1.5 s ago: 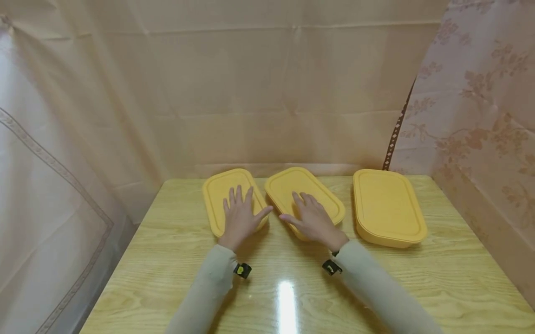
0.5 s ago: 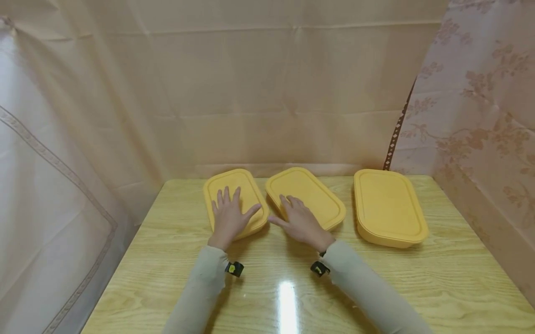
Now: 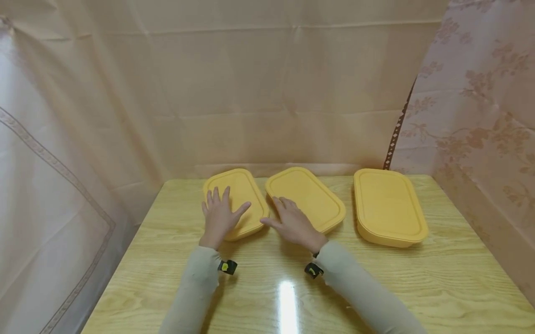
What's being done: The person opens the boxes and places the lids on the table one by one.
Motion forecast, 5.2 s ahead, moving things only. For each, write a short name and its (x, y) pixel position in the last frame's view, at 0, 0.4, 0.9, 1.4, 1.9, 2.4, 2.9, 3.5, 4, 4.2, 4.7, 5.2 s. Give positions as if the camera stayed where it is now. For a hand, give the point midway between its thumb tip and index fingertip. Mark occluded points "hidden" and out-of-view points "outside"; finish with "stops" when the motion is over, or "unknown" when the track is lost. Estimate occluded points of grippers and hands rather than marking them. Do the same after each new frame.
left hand: (240, 195) (237, 199) (232, 201) (227, 204) (223, 205) (222, 208) (221, 209) stops
right hand: (268, 207) (264, 208) (261, 210) (260, 212) (262, 214) (263, 213) (261, 211) stops

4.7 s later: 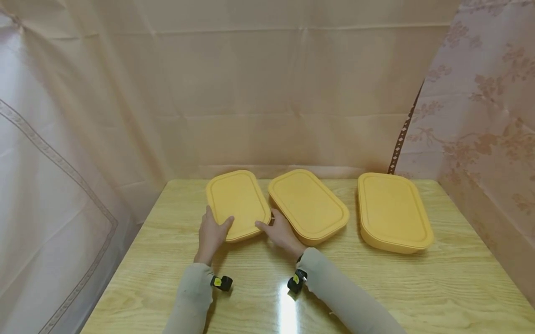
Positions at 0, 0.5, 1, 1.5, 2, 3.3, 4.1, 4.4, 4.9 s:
yellow plastic box: (239, 212) (239, 213) (240, 213) (241, 213) (241, 212) (239, 212) (233, 211) (229, 211) (225, 207)
yellow plastic lid: (238, 204) (238, 204) (239, 204) (240, 205) (240, 204) (238, 202) (232, 202) (229, 202) (225, 198)
left hand: (220, 212) (220, 211) (220, 211) (220, 211) (220, 209) (218, 208) (211, 206) (208, 206) (203, 202)
right hand: (262, 215) (260, 216) (261, 217) (261, 220) (260, 219) (259, 218) (252, 222) (248, 223) (243, 219)

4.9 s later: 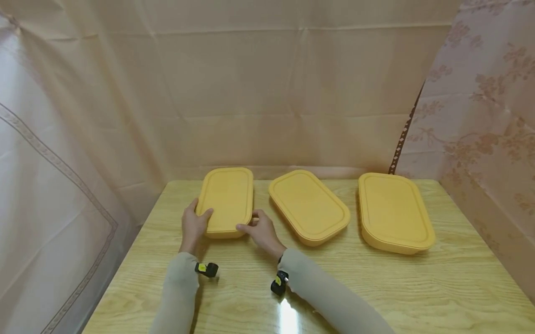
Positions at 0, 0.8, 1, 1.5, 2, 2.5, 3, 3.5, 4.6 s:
left hand: (203, 204) (202, 204) (202, 204) (201, 204) (201, 204) (201, 203) (203, 204) (211, 206) (231, 223)

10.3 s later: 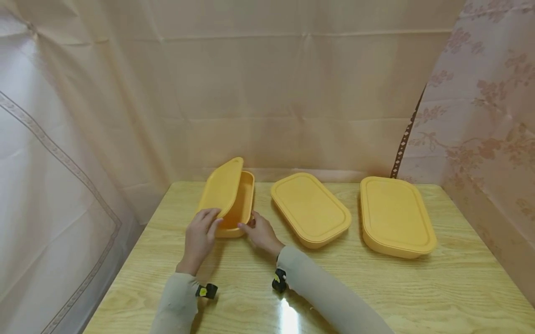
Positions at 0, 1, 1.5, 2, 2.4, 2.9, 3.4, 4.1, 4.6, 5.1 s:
yellow plastic lid: (221, 190) (213, 186) (207, 186) (199, 187) (194, 187) (189, 188) (186, 191) (188, 195) stops
left hand: (223, 215) (207, 211) (199, 209) (190, 208) (183, 207) (175, 206) (170, 207) (173, 211) (175, 214) (171, 217)

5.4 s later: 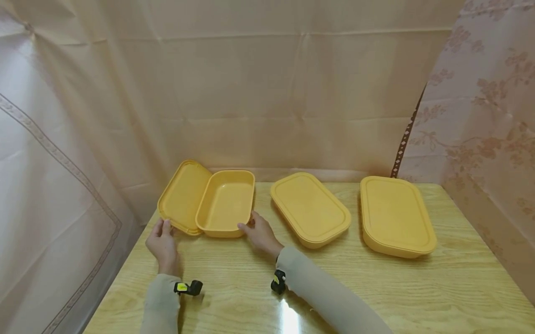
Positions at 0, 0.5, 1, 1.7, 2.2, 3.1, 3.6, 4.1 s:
yellow plastic lid: (184, 198) (181, 200) (180, 202) (179, 204) (178, 205) (179, 209) stops
left hand: (167, 218) (163, 220) (160, 223) (158, 226) (157, 229) (162, 238) stops

